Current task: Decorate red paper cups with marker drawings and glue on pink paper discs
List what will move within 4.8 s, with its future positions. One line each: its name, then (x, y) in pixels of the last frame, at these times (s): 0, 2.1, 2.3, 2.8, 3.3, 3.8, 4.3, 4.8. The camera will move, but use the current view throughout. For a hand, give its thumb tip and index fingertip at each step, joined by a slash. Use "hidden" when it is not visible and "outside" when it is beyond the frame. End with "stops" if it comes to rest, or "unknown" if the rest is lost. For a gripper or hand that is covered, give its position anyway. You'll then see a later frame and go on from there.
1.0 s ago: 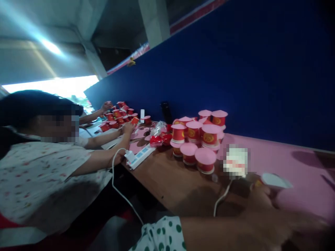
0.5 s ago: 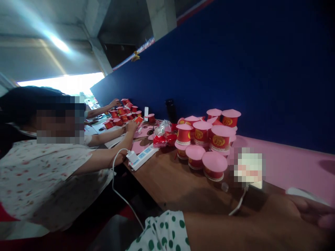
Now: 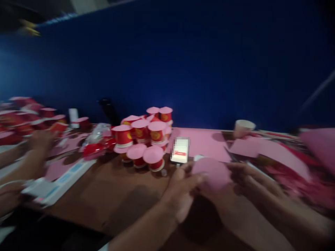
pink paper disc: (210, 174) (180, 192) (184, 194) (191, 195) (190, 195) (187, 194) (192, 199) (192, 199)
black scissors: hidden (237, 160) (239, 160) (255, 163) (225, 187) (217, 206) stops
left hand: (210, 173)/(204, 161) (182, 188)/(175, 179) (186, 189)/(180, 180) (190, 186)/(191, 182) (190, 185)/(189, 184) (189, 185)/(186, 184) (195, 188)/(193, 187) (196, 190)/(194, 188)
right hand: (244, 178)/(232, 168) (243, 168)/(244, 167) (244, 166)/(242, 163) (254, 165)/(250, 162) (226, 197)/(216, 183) (222, 222)/(209, 210) (225, 224)/(208, 213) (225, 225)/(208, 214)

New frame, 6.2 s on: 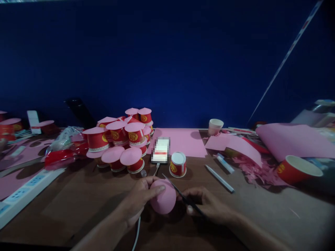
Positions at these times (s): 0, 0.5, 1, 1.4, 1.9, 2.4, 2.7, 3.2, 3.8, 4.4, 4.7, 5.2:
pink paper disc: (163, 196) (162, 197) (161, 198) (160, 198) (160, 198) (158, 198) (158, 198) (157, 195) (152, 192) (158, 199) (161, 201) (184, 207)
black scissors: (184, 198) (184, 199) (183, 199) (183, 199) (182, 199) (181, 200) (181, 200) (185, 192) (207, 190) (225, 170) (228, 173) (226, 167)
left hand: (166, 186)/(167, 183) (166, 187)/(167, 184) (166, 187)/(167, 185) (165, 188)/(166, 186) (165, 188)/(165, 186) (163, 189)/(163, 187) (163, 189)/(163, 187) (160, 187)/(157, 186) (152, 183)/(152, 184) (157, 194)/(159, 187) (159, 198)/(159, 190) (184, 201)/(184, 192)
right hand: (187, 213)/(177, 206) (188, 213)/(176, 204) (187, 215)/(176, 205) (186, 214)/(176, 206) (186, 215)/(175, 207) (185, 214)/(174, 207) (184, 215)/(176, 211) (186, 206)/(181, 195) (226, 200)/(215, 189) (232, 178)/(229, 174) (231, 181)/(224, 173) (194, 211)/(188, 194)

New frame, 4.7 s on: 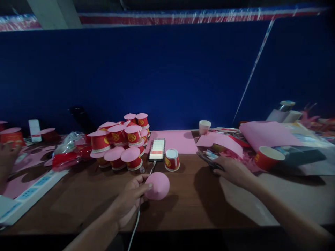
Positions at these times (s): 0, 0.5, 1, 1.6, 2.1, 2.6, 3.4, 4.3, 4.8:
pink paper disc: (157, 186) (176, 189) (192, 174) stops
black scissors: (211, 162) (206, 155) stops
glue tube: (211, 154) (211, 154) (211, 154) (210, 153) (191, 144) (189, 148) (195, 151) (187, 157) (187, 158)
left hand: (155, 182)/(155, 177) (175, 182)/(176, 178) (167, 171)/(163, 167) (162, 171)/(160, 168) (176, 163)/(171, 150) (171, 164)/(169, 152) (173, 169)/(174, 153) (173, 166)/(172, 153) (172, 166)/(171, 153)
right hand: (215, 169)/(210, 164) (182, 188)/(178, 178) (199, 167)/(196, 160) (215, 153)/(214, 154) (193, 145)/(191, 144) (189, 148)/(189, 146) (194, 151)/(194, 149) (187, 158)/(186, 155) (187, 158)/(185, 157)

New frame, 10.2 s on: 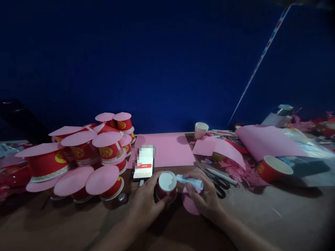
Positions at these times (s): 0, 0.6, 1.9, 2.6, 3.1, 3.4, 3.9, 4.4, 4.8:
glue tube: (189, 181) (190, 183) (189, 185) (190, 187) (189, 188) (188, 190) (192, 182) (194, 193) (189, 195)
left hand: (171, 194)/(168, 174) (167, 195)/(167, 173) (167, 193)/(166, 174) (171, 195)/(164, 176) (172, 196)/(166, 175) (172, 196)/(166, 177) (170, 195)/(161, 171) (171, 195)/(161, 170) (174, 196)/(166, 176)
right hand: (188, 185)/(185, 179) (187, 186)/(185, 181) (189, 188)/(187, 186) (189, 189)/(188, 187) (188, 192)/(186, 187) (186, 193)/(185, 190) (188, 184)/(188, 180) (190, 193)/(190, 190) (184, 199)/(182, 191)

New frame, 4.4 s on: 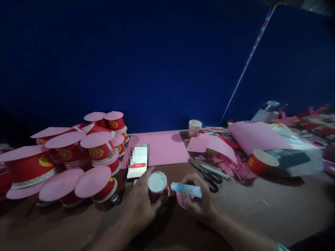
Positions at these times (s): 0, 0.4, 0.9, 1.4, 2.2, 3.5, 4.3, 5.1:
red paper cup: (158, 187) (158, 186) (157, 186) (158, 186) (160, 187) (161, 188) (163, 191) (167, 194)
glue tube: (186, 189) (181, 192) (180, 192) (181, 185) (181, 179) (183, 171) (185, 169) (183, 168)
left hand: (164, 192)/(155, 169) (168, 193)/(160, 175) (167, 194)/(158, 174) (165, 195)/(159, 174) (165, 196)/(157, 176) (164, 195)/(157, 172) (164, 201)/(158, 171) (168, 202)/(167, 180)
right hand: (182, 190)/(183, 187) (176, 196)/(174, 189) (175, 195)/(172, 189) (178, 188)/(177, 184) (180, 183)/(179, 177) (183, 169)/(182, 169) (184, 169)/(185, 168) (185, 169)/(183, 162)

